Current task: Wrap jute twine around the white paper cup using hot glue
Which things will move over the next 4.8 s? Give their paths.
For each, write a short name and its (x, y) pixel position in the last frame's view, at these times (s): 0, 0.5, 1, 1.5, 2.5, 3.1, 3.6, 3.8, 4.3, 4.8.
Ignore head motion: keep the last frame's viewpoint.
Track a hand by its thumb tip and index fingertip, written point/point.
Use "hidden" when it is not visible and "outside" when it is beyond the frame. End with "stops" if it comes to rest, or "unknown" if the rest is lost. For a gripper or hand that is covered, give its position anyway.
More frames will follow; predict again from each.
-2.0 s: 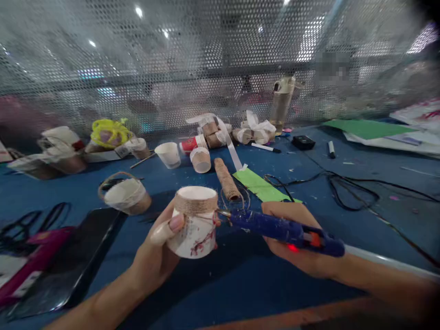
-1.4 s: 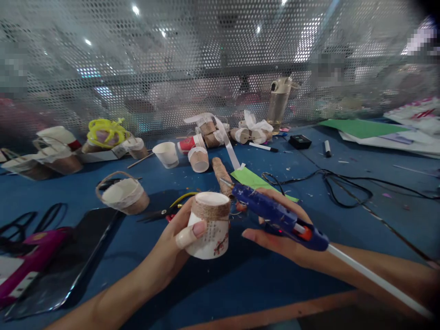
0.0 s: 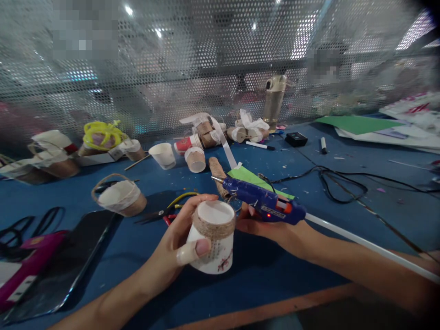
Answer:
white paper cup wrapped with twine: (213, 237) (214, 236) (210, 234) (215, 242) (210, 226) (195, 224) (191, 221) (194, 221) (191, 221) (190, 225)
blue hot glue gun: (265, 201) (263, 200) (262, 198) (262, 202) (272, 204) (285, 228) (280, 229) (281, 233) (279, 229) (279, 229)
jute twine strand: (238, 215) (238, 213) (235, 218) (241, 211) (236, 215) (224, 208) stops
left hand: (210, 239)/(213, 201) (212, 239)/(216, 200) (205, 227)/(217, 199) (210, 240)/(220, 205) (208, 228)/(216, 197) (184, 227)/(209, 203) (189, 222)/(196, 186) (191, 221)/(197, 190) (188, 226)/(199, 195) (185, 224)/(203, 189)
right hand: (233, 230)/(252, 219) (234, 230)/(249, 216) (237, 227)/(251, 220) (233, 232)/(249, 217) (239, 225)/(249, 214) (256, 238)/(274, 236) (257, 235)/(272, 231) (257, 241)/(275, 234) (257, 237)/(272, 233) (257, 238)/(272, 233)

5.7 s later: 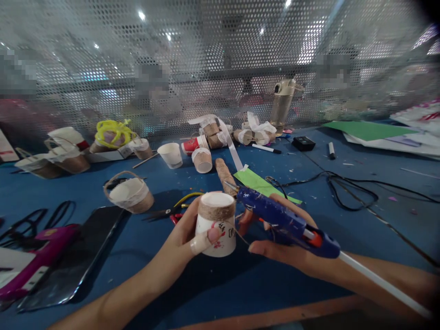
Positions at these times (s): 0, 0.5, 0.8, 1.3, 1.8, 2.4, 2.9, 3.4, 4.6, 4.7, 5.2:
white paper cup wrapped with twine: (217, 225) (216, 220) (214, 217) (210, 216) (216, 226) (222, 234) (225, 237) (223, 239) (237, 227) (237, 230) (237, 235)
blue hot glue gun: (285, 223) (279, 225) (276, 227) (287, 214) (280, 197) (273, 198) (272, 200) (273, 204) (276, 196) (276, 199) (277, 205)
jute twine strand: (241, 235) (239, 230) (238, 231) (240, 216) (243, 214) (245, 213) (247, 211) (244, 214) (222, 206) (221, 211) (218, 211)
left hand: (221, 226)/(222, 200) (221, 218)/(221, 199) (220, 215)/(219, 197) (217, 211)/(215, 196) (220, 219)/(223, 206) (220, 231)/(230, 210) (224, 230)/(236, 209) (229, 240)/(232, 212) (213, 203)/(227, 203) (211, 203)/(222, 208) (220, 215)/(209, 227)
right hand: (250, 256)/(255, 229) (247, 249)/(252, 230) (246, 256)/(251, 233) (251, 228)/(260, 221) (249, 213)/(254, 219) (243, 219)/(253, 220) (240, 226)/(251, 220) (242, 229)/(254, 224) (244, 228)/(241, 195) (245, 232)/(243, 197) (244, 245)/(245, 203)

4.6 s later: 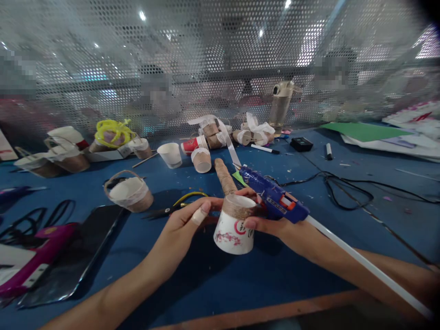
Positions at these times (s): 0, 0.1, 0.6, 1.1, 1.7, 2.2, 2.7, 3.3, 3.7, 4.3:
white paper cup wrapped with twine: (236, 225) (235, 228) (236, 233) (238, 234) (238, 232) (238, 236) stops
blue hot glue gun: (274, 195) (273, 198) (274, 204) (271, 204) (272, 203) (271, 206) (272, 207) (271, 209) (272, 209) (267, 219)
jute twine strand: (221, 205) (220, 210) (217, 210) (217, 209) (222, 205) (220, 215) (219, 213) (219, 213) (218, 210) hidden
left hand: (212, 202)/(226, 202) (210, 202)/(221, 207) (218, 213)/(208, 225) (213, 205)/(222, 212) (213, 211)/(227, 198) (220, 218)/(223, 215) (218, 215)/(221, 219) (219, 217)/(211, 230) (217, 211)/(218, 220) (241, 259)/(231, 210)
right hand: (243, 226)/(239, 194) (243, 231)/(241, 197) (242, 243)/(243, 202) (242, 243)/(246, 207) (244, 243)/(246, 206) (242, 245)/(244, 208) (244, 243)/(242, 208) (244, 244)/(244, 209) (244, 244)/(244, 208) (238, 248)/(242, 212)

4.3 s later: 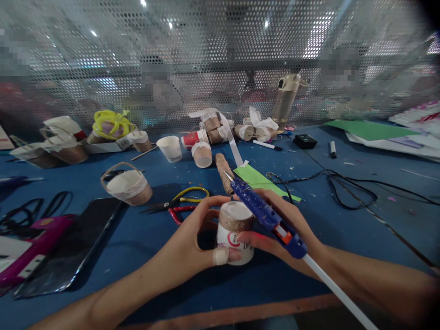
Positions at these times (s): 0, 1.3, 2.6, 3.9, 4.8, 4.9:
white paper cup wrapped with twine: (236, 233) (223, 229) (197, 219) (200, 217) (196, 218) (195, 217)
blue hot glue gun: (268, 216) (275, 212) (295, 226) (290, 242) (291, 236) (290, 235)
jute twine strand: hidden (244, 224) (240, 205) stops
left hand: (240, 256)/(231, 206) (231, 239)/(226, 202) (189, 208)/(212, 176) (195, 215)/(204, 180) (184, 209)/(206, 174) (183, 210)/(208, 176)
right hand: (237, 245)/(242, 209) (244, 235)/(244, 203) (261, 228)/(277, 235) (266, 236)/(286, 234) stops

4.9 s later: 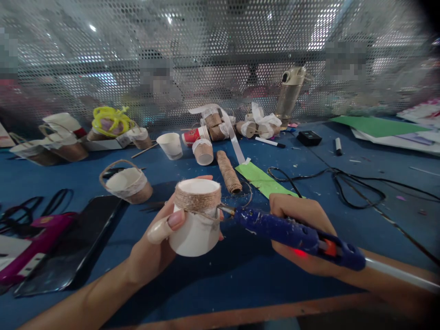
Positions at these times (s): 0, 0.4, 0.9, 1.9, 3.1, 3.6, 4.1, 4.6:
white paper cup wrapped with twine: (196, 217) (206, 218) (218, 221) (224, 233) (220, 232) (221, 239) stops
blue hot glue gun: (296, 236) (298, 209) (294, 219) (289, 208) (286, 204) (285, 207) stops
jute twine strand: (244, 204) (244, 204) (243, 221) (249, 215) (248, 209) (248, 212) stops
left hand: (183, 210)/(209, 174) (196, 209)/(214, 181) (213, 217)/(219, 189) (220, 234)/(227, 197) (216, 232)/(228, 196) (219, 232)/(234, 201) (227, 239)/(234, 202) (227, 243)/(233, 203)
right hand: (267, 235)/(292, 234) (263, 210)/(274, 214) (249, 234)/(259, 222) (250, 227)/(266, 219) (247, 226)/(261, 213) (249, 227)/(265, 217) (247, 233)/(260, 215) (250, 230)/(261, 217)

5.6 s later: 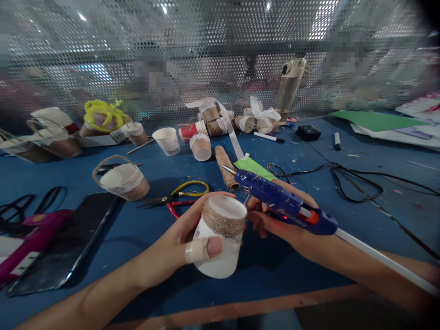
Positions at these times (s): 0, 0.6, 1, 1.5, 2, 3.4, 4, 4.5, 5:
left hand: (225, 242)/(232, 201) (223, 245)/(234, 203) (233, 244)/(234, 203) (226, 247)/(234, 203) (222, 248)/(233, 205) (233, 245)/(234, 204) (222, 249)/(231, 204) (231, 244)/(234, 204) (225, 237)/(229, 198)

